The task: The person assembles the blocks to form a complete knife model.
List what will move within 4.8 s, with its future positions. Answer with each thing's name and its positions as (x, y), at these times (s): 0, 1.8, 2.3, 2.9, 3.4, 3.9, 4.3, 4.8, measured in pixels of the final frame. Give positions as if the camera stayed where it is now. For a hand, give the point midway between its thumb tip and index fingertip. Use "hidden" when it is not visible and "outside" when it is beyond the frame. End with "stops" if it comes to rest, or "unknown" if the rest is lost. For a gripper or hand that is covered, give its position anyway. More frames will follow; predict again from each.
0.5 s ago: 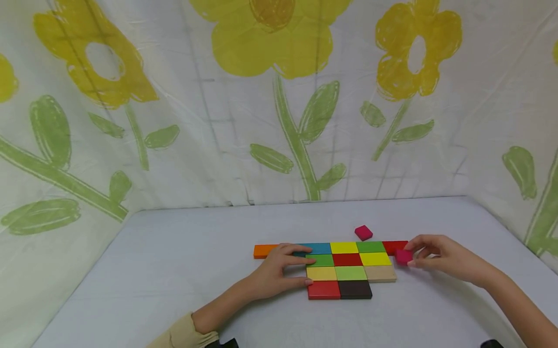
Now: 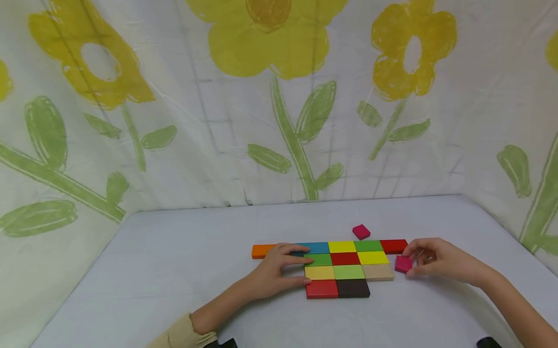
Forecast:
right hand: (403, 266) (396, 261) (398, 260) (399, 260) (400, 261) (396, 251) (375, 236) (360, 231)

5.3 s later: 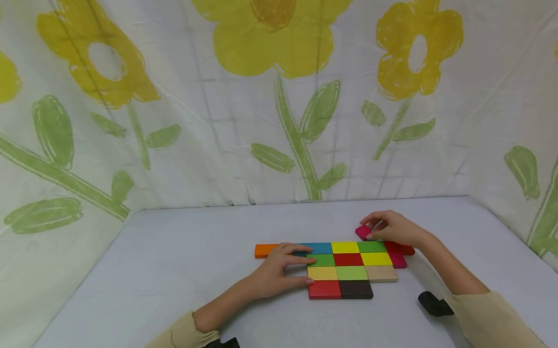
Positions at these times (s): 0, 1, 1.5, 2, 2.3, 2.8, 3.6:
small pink square block: (364, 232) (364, 227) (371, 229) (379, 239) (381, 254) (377, 272) (380, 286)
right hand: (362, 234) (362, 230) (369, 232) (376, 243) (379, 256) (377, 274) (379, 287)

